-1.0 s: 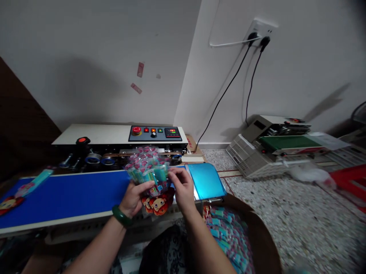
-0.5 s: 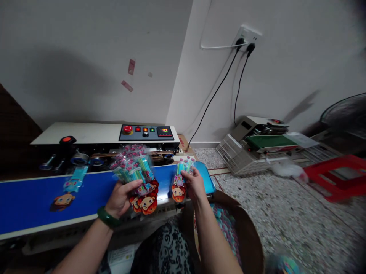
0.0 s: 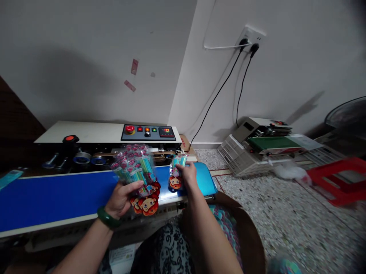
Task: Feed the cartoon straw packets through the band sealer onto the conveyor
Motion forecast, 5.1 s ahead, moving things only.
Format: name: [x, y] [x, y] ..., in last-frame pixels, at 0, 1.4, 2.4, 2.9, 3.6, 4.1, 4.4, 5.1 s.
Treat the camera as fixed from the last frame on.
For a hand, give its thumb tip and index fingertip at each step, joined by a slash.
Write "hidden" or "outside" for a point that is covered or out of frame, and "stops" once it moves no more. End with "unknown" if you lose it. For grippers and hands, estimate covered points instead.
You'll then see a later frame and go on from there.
bunch of cartoon straw packets: [139, 179] [148, 180] [141, 177] [144, 178] [144, 178] [146, 180] [149, 180] [158, 178]
cartoon straw packet: [177, 174] [11, 191] hidden hidden hidden hidden hidden hidden
cartoon straw packet: hidden [165, 171] [167, 171] [168, 171] [45, 190] hidden hidden hidden
cartoon straw packet: hidden hidden hidden hidden [181, 171] [166, 175] [148, 177] [61, 185]
cartoon straw packet: hidden hidden hidden hidden hidden hidden [160, 170] [175, 169]
left hand: [144, 180]/[142, 168] [151, 184]/[151, 169] [145, 180]/[144, 167] [147, 180]/[146, 165] [149, 180]/[147, 169] [151, 181]/[148, 167] [155, 182]/[155, 169] [164, 178]/[161, 165]
right hand: [175, 163]/[182, 162] [165, 170]/[166, 168] unknown

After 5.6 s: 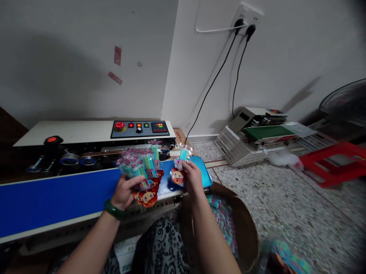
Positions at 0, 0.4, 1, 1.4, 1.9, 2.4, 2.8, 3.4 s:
bunch of cartoon straw packets: [142, 174] [134, 177] [134, 183] [133, 184] [136, 182] [132, 181] [131, 181] [128, 180]
cartoon straw packet: [180, 166] [168, 168] [108, 188] [108, 188] hidden hidden hidden hidden
cartoon straw packet: hidden hidden [163, 168] [171, 170] [131, 178] [62, 193] [62, 193] hidden
cartoon straw packet: hidden hidden hidden hidden [151, 174] [171, 170] [177, 172] hidden
left hand: [145, 175]/[143, 165] [137, 178]/[134, 163] [140, 183]/[139, 170] [138, 182]/[136, 169] [141, 182]/[139, 167] [139, 179]/[136, 166] [138, 178]/[135, 168] [133, 177]/[131, 164]
right hand: [182, 162]/[182, 162] [166, 162]/[170, 164] [168, 163]/[165, 164] [168, 163]/[172, 164] [156, 169]/[160, 171] [172, 165]/[175, 162] [172, 164]/[179, 164] unknown

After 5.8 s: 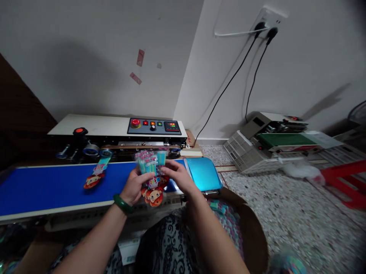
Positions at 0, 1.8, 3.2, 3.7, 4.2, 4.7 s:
cartoon straw packet: hidden hidden [176, 171] [127, 175] [127, 175] hidden
cartoon straw packet: hidden hidden hidden [182, 169] [175, 169] [128, 173]

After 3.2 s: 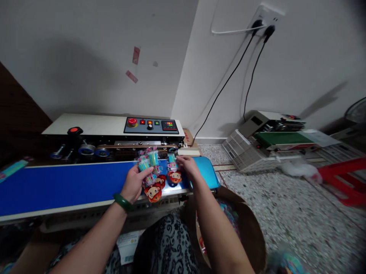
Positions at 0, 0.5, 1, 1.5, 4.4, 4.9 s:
cartoon straw packet: [173, 170] [123, 174] [123, 174] hidden hidden hidden
cartoon straw packet: hidden [178, 168] [172, 168] [124, 173] hidden hidden
right hand: [176, 158]/[178, 159] [184, 162]/[186, 161] [176, 157]/[178, 156] [179, 163]/[180, 161] [212, 214]/[211, 209] [210, 215]/[211, 215]

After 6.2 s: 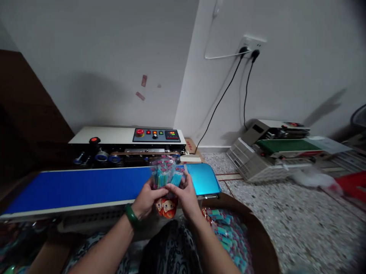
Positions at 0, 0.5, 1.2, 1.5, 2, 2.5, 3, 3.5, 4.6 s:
bunch of cartoon straw packets: [166, 186] [145, 181] [151, 181] [151, 183] [147, 178] [151, 179] [149, 176] stops
cartoon straw packet: hidden [184, 173] [146, 174] [124, 174] [124, 174] hidden hidden hidden hidden
cartoon straw packet: hidden hidden [162, 175] [164, 175] [188, 171] [157, 174] [118, 177] [118, 177] hidden
cartoon straw packet: hidden hidden hidden hidden hidden [161, 173] [180, 172] [171, 172] [77, 177]
left hand: [170, 188]/[167, 176] [148, 184]/[147, 176] [154, 184]/[154, 174] [158, 181]/[157, 173] [151, 176]/[148, 167] [157, 177]/[154, 169] [154, 174]/[151, 169] [156, 175]/[152, 169] [153, 174]/[151, 167]
right hand: [169, 184]/[176, 170] [186, 168]/[188, 166] [162, 174]/[156, 169] [169, 170]/[163, 166] [188, 168]/[190, 169] [165, 173]/[169, 169] [187, 166]/[188, 166] [177, 160]/[179, 161] [184, 167]/[186, 168]

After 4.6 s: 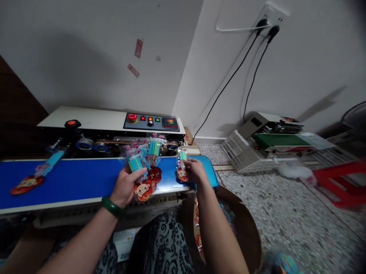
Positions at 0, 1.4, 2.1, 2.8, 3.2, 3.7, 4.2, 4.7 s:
bunch of cartoon straw packets: [143, 169] [147, 175] [147, 175] [149, 175] [147, 174] [149, 175] [152, 177] [151, 180]
cartoon straw packet: [182, 166] [31, 172] hidden hidden hidden hidden hidden hidden
cartoon straw packet: hidden [159, 166] [160, 168] [90, 171] [90, 171] hidden hidden hidden
cartoon straw packet: hidden hidden hidden [176, 165] [170, 167] [125, 169] [125, 169] hidden
cartoon straw packet: hidden hidden hidden hidden hidden [181, 165] [146, 167] [100, 170]
cartoon straw packet: hidden hidden hidden hidden hidden hidden [157, 173] [183, 164]
left hand: [147, 168]/[144, 160] [154, 171]/[152, 163] [153, 169]/[149, 160] [154, 168]/[150, 161] [152, 167]/[148, 160] [157, 170]/[154, 164] [158, 168]/[156, 163] [153, 166]/[152, 164]
right hand: [182, 159]/[184, 160] [160, 168]/[161, 164] [171, 156]/[170, 154] [180, 161]/[182, 159] [175, 156]/[176, 155] [180, 162]/[181, 161] [153, 177]/[156, 162] [181, 158]/[183, 159]

